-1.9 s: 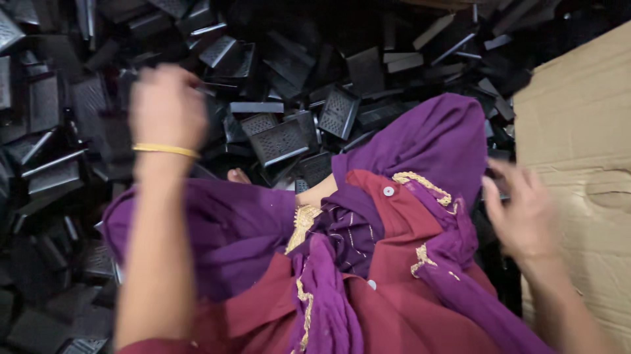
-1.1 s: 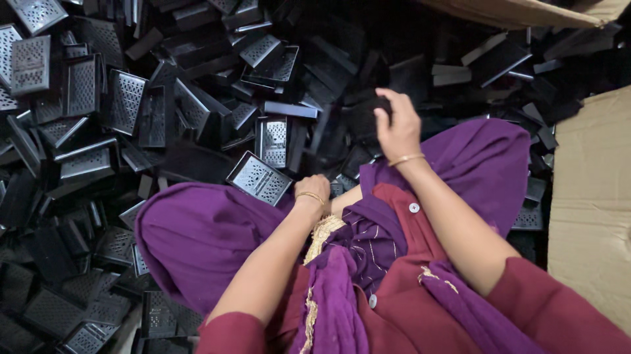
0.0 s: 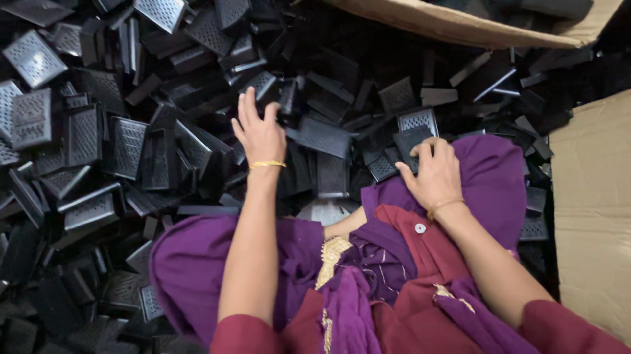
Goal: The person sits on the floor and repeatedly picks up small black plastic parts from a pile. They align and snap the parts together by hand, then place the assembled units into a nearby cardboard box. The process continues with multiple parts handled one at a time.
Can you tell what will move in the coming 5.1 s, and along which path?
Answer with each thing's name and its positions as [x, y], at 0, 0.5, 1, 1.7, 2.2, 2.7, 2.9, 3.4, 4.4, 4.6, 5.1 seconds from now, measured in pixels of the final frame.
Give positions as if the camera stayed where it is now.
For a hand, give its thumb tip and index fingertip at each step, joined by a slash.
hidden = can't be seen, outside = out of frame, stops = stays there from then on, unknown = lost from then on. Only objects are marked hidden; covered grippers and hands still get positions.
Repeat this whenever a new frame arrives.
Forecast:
black plastic case half: [323, 137] [251, 103] [294, 147] [317, 163] [321, 171] [314, 159] [320, 160] [334, 152] [336, 155] stops
black plastic case half: [414, 144] [408, 132] [361, 136] [329, 158] [329, 170] [380, 156] [362, 152] [343, 156] stops
left hand: [272, 124]/[273, 108] [243, 116]/[214, 95] [255, 125]/[283, 110] [299, 133]/[325, 122] [306, 138]/[329, 130] [282, 134]/[314, 117] [290, 136]/[318, 116] [320, 152]/[334, 116] [324, 153]/[341, 123] [314, 131]/[324, 121] [301, 131]/[324, 130]
right hand: [397, 169]/[415, 155] [401, 146]/[418, 116] [358, 146]/[370, 111] [321, 170]/[326, 139] [327, 172]/[329, 146] [388, 143]/[381, 124] [358, 171]/[364, 133] [330, 184]/[349, 132] [336, 179]/[346, 132] [344, 175]/[353, 128] [357, 166]/[353, 141]

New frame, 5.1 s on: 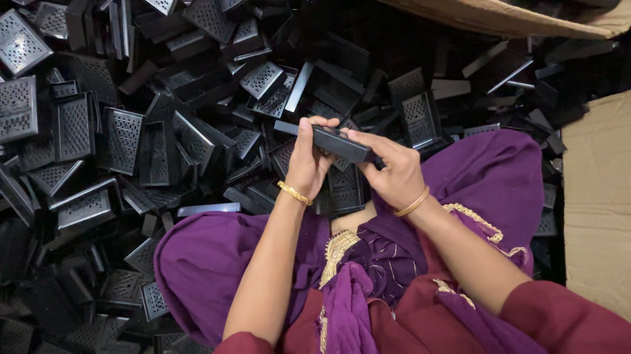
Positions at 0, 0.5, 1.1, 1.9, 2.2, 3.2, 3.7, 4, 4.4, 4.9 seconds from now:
black plastic case half: [246, 144] [246, 144] [247, 143] [325, 128] [316, 117] [345, 161] [338, 152] [337, 152] [342, 139] [353, 151]
black plastic case half: [347, 142] [347, 142] [346, 144] [346, 143] [346, 151] [358, 162] [344, 149] [343, 150] [345, 144] [358, 156]
left hand: [299, 119]/[323, 118] [266, 152]/[263, 126] [251, 161]/[255, 134] [315, 130]/[306, 101] [315, 124]/[290, 98] [350, 176]/[357, 138] [313, 131]/[322, 125] [311, 131]/[323, 124] [315, 131]/[330, 124] [325, 137]/[326, 141]

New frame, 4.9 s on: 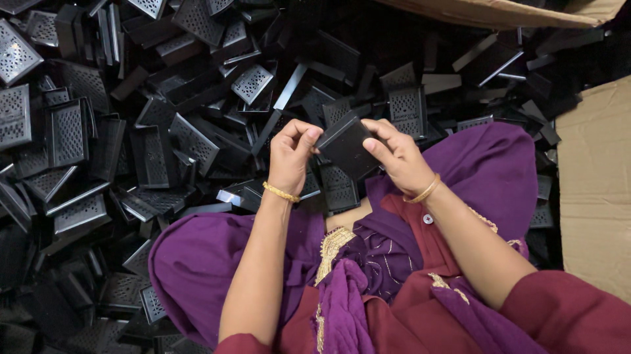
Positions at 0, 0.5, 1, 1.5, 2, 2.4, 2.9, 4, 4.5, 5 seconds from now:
black plastic case half: [345, 144] [347, 150] [345, 159] [351, 160] hidden hidden hidden hidden hidden hidden
black plastic case half: [291, 87] [291, 87] [291, 87] [291, 87] [291, 87] [292, 112] [300, 116] [309, 118] [299, 131] hidden
black plastic case half: [337, 109] [337, 109] [337, 109] [337, 109] [337, 109] [336, 122] [322, 117] [325, 122] [303, 128] hidden
left hand: [317, 130]/[319, 134] [315, 128]/[319, 136] [314, 127]/[308, 147] [284, 112]/[273, 127] [295, 126]/[297, 102] [265, 120]/[266, 104] [305, 122]/[298, 105] [303, 127]/[294, 95] [274, 117]/[279, 100] [230, 137]/[206, 122]
right hand: [366, 145]/[357, 127] [367, 144]/[352, 135] [363, 142]/[350, 148] [373, 128]/[364, 140] [434, 7]/outside [332, 134]/[335, 104] [321, 132]/[317, 93] [317, 152]/[322, 98] [336, 137]/[322, 109] unknown

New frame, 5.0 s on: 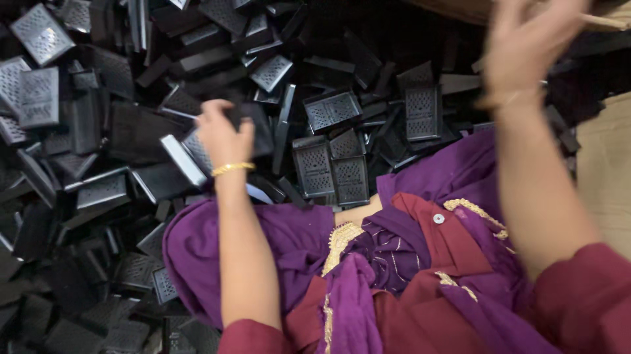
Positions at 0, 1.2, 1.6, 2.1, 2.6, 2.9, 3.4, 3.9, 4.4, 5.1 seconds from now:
black plastic case half: [251, 130] [301, 131] [309, 140] [318, 144] [316, 160] [303, 155] hidden hidden hidden hidden
black plastic case half: [332, 110] [350, 108] [333, 137] [330, 140] [323, 158] [308, 152] hidden hidden hidden hidden
black plastic case half: hidden hidden [271, 147] [271, 147] [271, 147] [274, 139] [277, 129] [273, 99] [308, 131] [304, 129]
black plastic case half: hidden hidden hidden hidden hidden hidden hidden [366, 117] [348, 117] [319, 128]
left hand: [243, 124]/[221, 107] [261, 101]/[295, 91] [280, 110]/[316, 102] [297, 112]/[328, 104] [296, 111]/[326, 128] [258, 108]/[289, 128] [295, 127]/[291, 130] [241, 102]/[251, 82] [270, 100]/[299, 100] [279, 103]/[315, 91]

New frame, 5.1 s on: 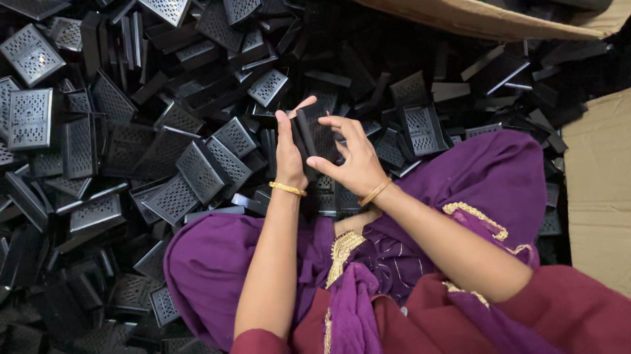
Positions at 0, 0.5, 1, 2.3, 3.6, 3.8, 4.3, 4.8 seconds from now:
black plastic case half: [304, 138] [310, 141] [306, 141] [327, 147] [336, 138] [340, 140] [328, 135] hidden
black plastic case half: [319, 136] [324, 141] [318, 142] [335, 147] [345, 138] [349, 140] [332, 129] hidden
left hand: [278, 112]/[313, 100] [279, 115]/[310, 98] [284, 118]/[309, 98] [315, 127]/[329, 106] [350, 167]/[339, 106] [335, 139]/[330, 111] [294, 118]/[307, 114] [261, 150]/[234, 106]
right hand: [311, 164]/[324, 122] [316, 170]/[324, 128] [315, 171]/[316, 143] [329, 160]/[338, 117] [345, 169]/[348, 112] [342, 161]/[347, 115] [358, 149]/[350, 123] unknown

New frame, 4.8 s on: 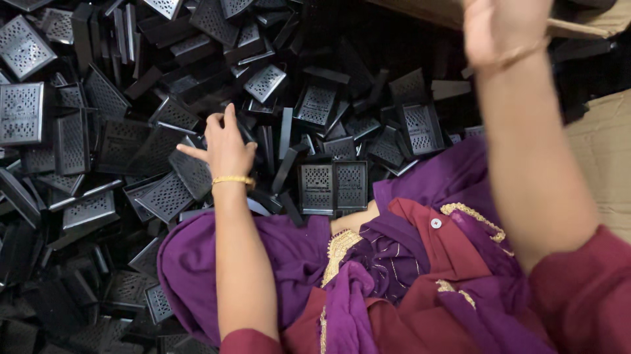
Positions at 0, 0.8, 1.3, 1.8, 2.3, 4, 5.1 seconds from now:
black plastic case half: [233, 136] [290, 129] [305, 111] [330, 131] [329, 134] hidden hidden
black plastic case half: hidden [371, 71] [328, 108] [341, 130] [342, 135] hidden hidden
black plastic case half: [192, 169] [192, 169] [192, 169] [192, 169] [192, 169] [238, 138] [335, 134]
left hand: [257, 147]/[230, 102] [269, 113]/[270, 93] [322, 135]/[307, 93] [339, 160]/[330, 106] [337, 158]/[327, 107] [254, 147]/[224, 124] [328, 167]/[318, 99]

